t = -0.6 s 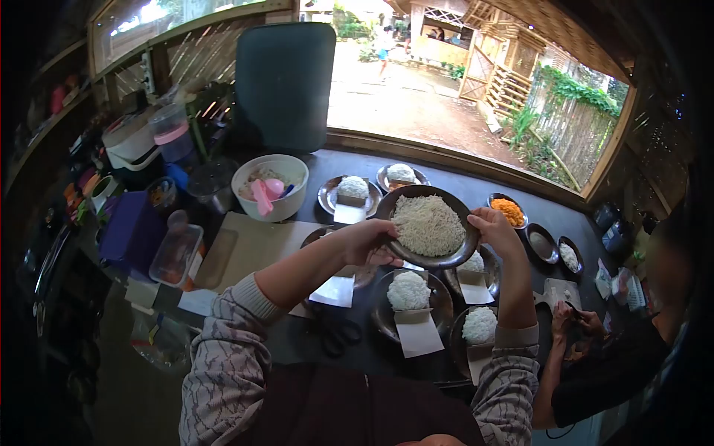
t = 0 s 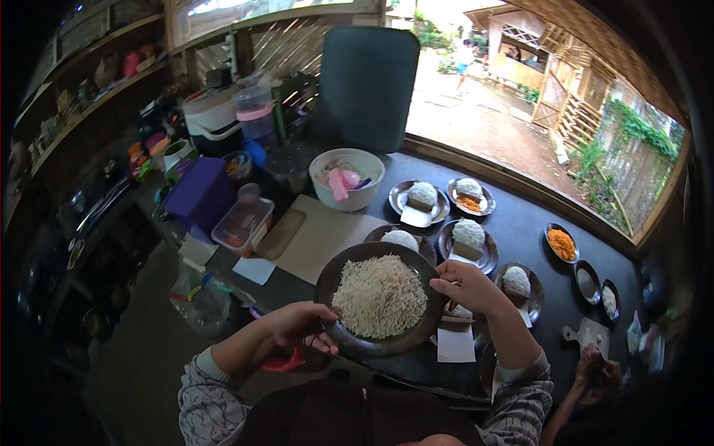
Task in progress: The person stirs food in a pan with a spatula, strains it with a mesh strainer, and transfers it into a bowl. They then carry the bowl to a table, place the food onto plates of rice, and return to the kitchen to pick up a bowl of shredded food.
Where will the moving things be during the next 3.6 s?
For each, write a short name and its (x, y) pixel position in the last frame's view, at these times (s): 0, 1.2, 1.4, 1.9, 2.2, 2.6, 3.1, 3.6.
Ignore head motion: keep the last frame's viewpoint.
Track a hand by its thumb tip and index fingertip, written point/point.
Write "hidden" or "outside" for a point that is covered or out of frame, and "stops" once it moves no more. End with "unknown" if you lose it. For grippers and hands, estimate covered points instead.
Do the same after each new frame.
brown shallow bowl of white shredded food: (378, 299) (93, 342) (89, 318) (80, 277) (76, 253) (88, 221) (106, 189) (118, 177)
left hand: (329, 313)/(341, 324) (94, 363)/(101, 358) (84, 335)/(91, 331) (76, 292)/(81, 290) (70, 264)/(75, 264) (82, 229)/(86, 229) (99, 196)/(101, 198) (111, 183)/(114, 184)
right hand: (433, 280)/(439, 274) (90, 320)/(86, 312) (84, 315)/(76, 303) (73, 267)/(71, 267) (67, 240)/(65, 240) (81, 214)/(81, 214) (101, 184)/(102, 184) (113, 169)/(114, 168)

